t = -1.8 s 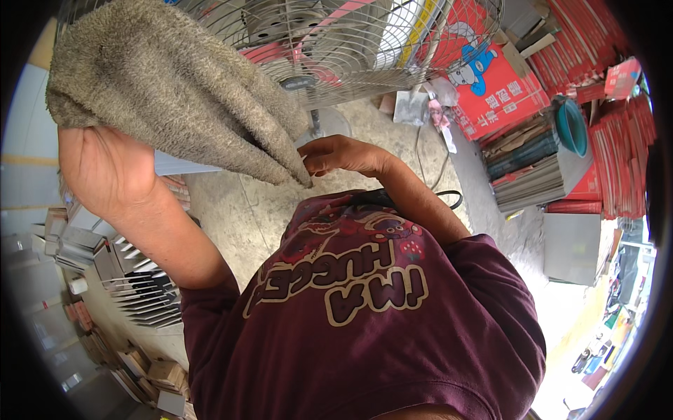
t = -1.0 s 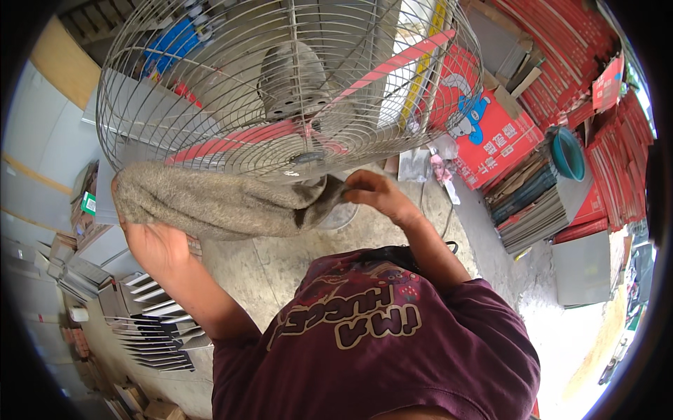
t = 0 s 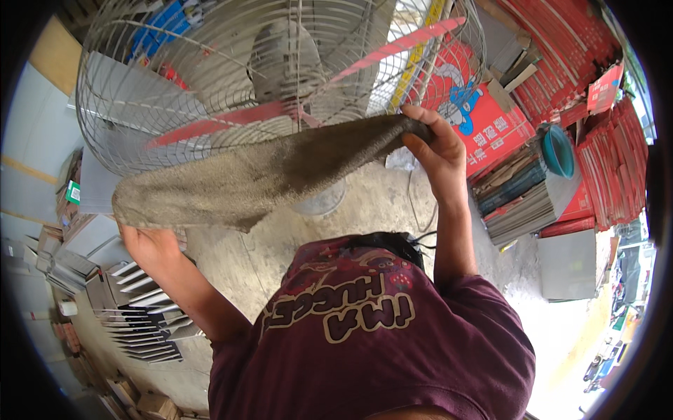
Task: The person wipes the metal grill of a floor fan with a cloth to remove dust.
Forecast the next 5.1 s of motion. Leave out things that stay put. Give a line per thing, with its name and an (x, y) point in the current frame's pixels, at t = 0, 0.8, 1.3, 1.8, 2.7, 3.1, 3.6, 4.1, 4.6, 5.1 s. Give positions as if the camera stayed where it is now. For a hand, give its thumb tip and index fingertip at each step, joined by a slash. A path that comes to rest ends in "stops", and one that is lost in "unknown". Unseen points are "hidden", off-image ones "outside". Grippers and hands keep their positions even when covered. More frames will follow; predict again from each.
gray-brown cloth: (263, 176) (287, 174) (288, 147) (241, 115) (282, 95) (268, 104) (301, 95) (295, 91) (270, 90) (289, 80)
left hand: (123, 209)/(122, 188) (140, 199)/(147, 195) (118, 180)/(122, 172) (38, 104)/(38, 84) outside outside outside outside (127, 19)/outside outside
right hand: (404, 137)/(406, 111) (449, 108)/(449, 101) (479, 56)/(474, 47) outside outside outside outside outside outside outside

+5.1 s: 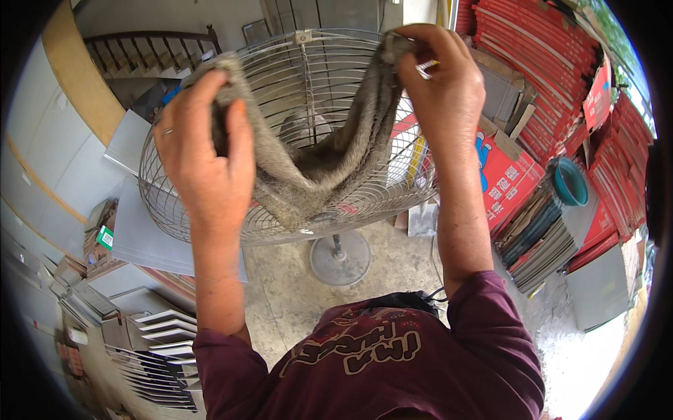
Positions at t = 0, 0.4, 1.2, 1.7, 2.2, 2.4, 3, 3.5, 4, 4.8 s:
gray-brown cloth: (305, 184) (307, 187) (295, 162) (287, 192) (285, 191) (288, 190) (303, 188) (260, 197) (273, 200) (261, 189)
left hand: (236, 104)/(223, 75) (265, 101)/(258, 64) (186, 145)/(157, 123) (197, 142)/(175, 115) (202, 145)/(179, 125) (201, 147)/(177, 127) (256, 126)/(246, 95) (194, 169)/(158, 158) (204, 133)/(191, 99) (169, 162)/(145, 140)
right hand: (406, 50)/(408, 36) (330, 54)/(322, 34) (426, 80)/(423, 62) (363, 77)/(345, 52) (362, 83)/(357, 58) (396, 88)/(394, 62) (352, 88)/(344, 56) (362, 84)/(355, 58) (363, 84)/(358, 60) (373, 49)/(373, 26)

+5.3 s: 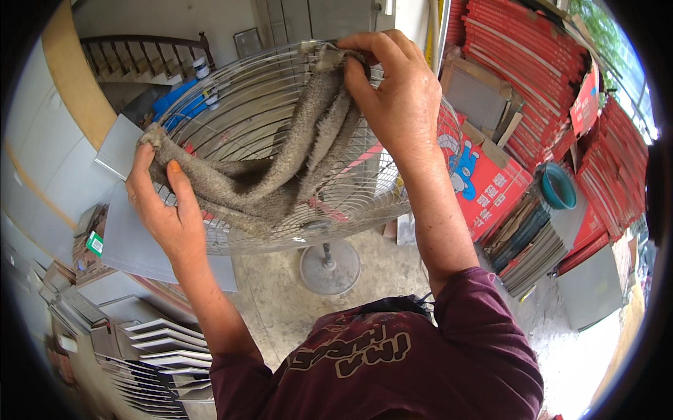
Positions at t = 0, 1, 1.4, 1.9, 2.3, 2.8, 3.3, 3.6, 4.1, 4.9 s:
gray-brown cloth: (268, 189) (312, 172) (326, 161) (345, 172) (344, 162) (353, 171) (349, 166) (350, 171) stops
left hand: (169, 166)/(147, 144) (250, 121)/(234, 91) (267, 120)/(254, 90) (277, 117)/(263, 88) (275, 117)/(257, 87) (276, 116)/(258, 85) (274, 114)/(255, 84) (277, 116)/(262, 83) stops
right hand: (357, 61)/(353, 46) (403, 75)/(401, 61) (412, 79)/(414, 68) (412, 79)/(411, 66) (435, 97)/(436, 92) (416, 80)/(417, 69) (435, 97)/(435, 87) (421, 86)/(419, 74) (430, 98)/(430, 86) (434, 109)/(437, 101)

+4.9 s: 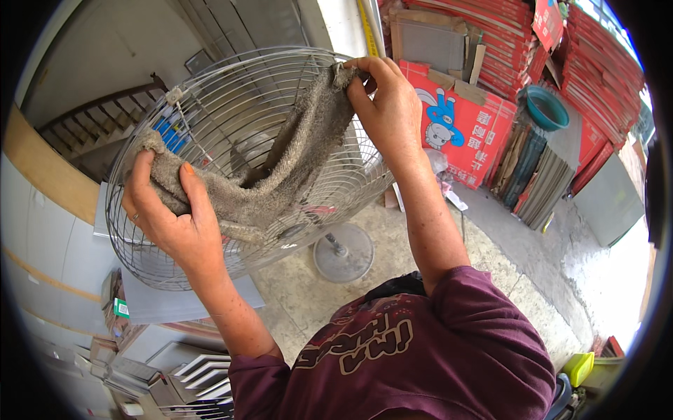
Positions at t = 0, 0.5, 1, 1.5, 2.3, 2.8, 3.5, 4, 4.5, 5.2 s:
gray-brown cloth: (273, 189) (266, 199) (274, 188) (240, 213) (206, 238) (235, 191) (219, 229) (243, 187) (222, 224) (239, 211)
left hand: (184, 166)/(150, 147) (184, 168)/(149, 149) (187, 166)/(151, 148) (195, 166)/(158, 145) (151, 236)/(117, 237) (214, 187)/(161, 168) (202, 219)/(141, 219) (245, 187)/(179, 174) (210, 219)/(150, 222) (235, 207)/(171, 207)
right hand: (350, 80)/(350, 70) (318, 133)/(313, 119) (350, 68)/(352, 59) (230, 116)/(221, 100) (241, 104)/(226, 90) (246, 103)/(231, 88) (249, 102)/(233, 89) (248, 100)/(232, 86) (251, 100)/(235, 86) (254, 96)/(238, 81)

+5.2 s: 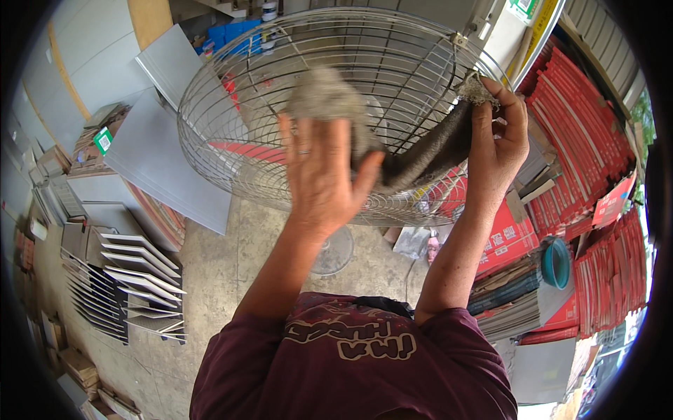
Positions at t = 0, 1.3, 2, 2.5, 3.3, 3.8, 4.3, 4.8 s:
gray-brown cloth: (391, 163) (363, 168) (401, 169) (388, 136) (403, 170) (396, 179) (401, 174) (389, 173)
left hand: (378, 154)/(335, 99) (340, 157)/(280, 114) (385, 147)/(365, 97) (374, 144)/(361, 96) (381, 140)/(356, 92) (369, 132)/(346, 87) (371, 133)/(347, 86) (373, 136)/(345, 87)
right hand: (479, 101)/(484, 83) (480, 102)/(484, 83) (484, 121)/(492, 102) (426, 128)/(436, 107) (485, 150)/(497, 138) (454, 141)/(469, 124) (484, 164)/(495, 155) (426, 139)/(440, 122)

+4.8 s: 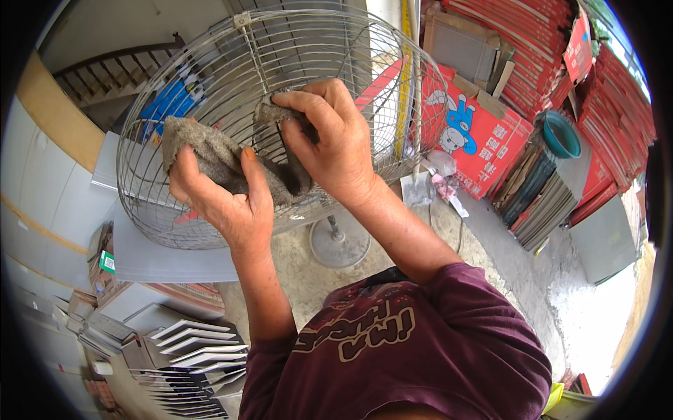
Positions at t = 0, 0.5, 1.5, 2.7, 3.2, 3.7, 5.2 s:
gray-brown cloth: (273, 173) (294, 168) (278, 131) (286, 179) (267, 130) (283, 188) (271, 134)
left hand: (247, 151)/(188, 139) (247, 150)/(188, 137) (285, 144)/(260, 120) (234, 189)/(192, 170) (292, 160)/(272, 131) (252, 175)/(217, 161) (297, 165)/(275, 136)
right hand: (294, 120)/(288, 99) (390, 100)/(392, 83) (304, 120)/(298, 92) (370, 101)/(375, 80) (300, 130)/(290, 107) (330, 115)/(323, 93) (306, 135)/(296, 114)

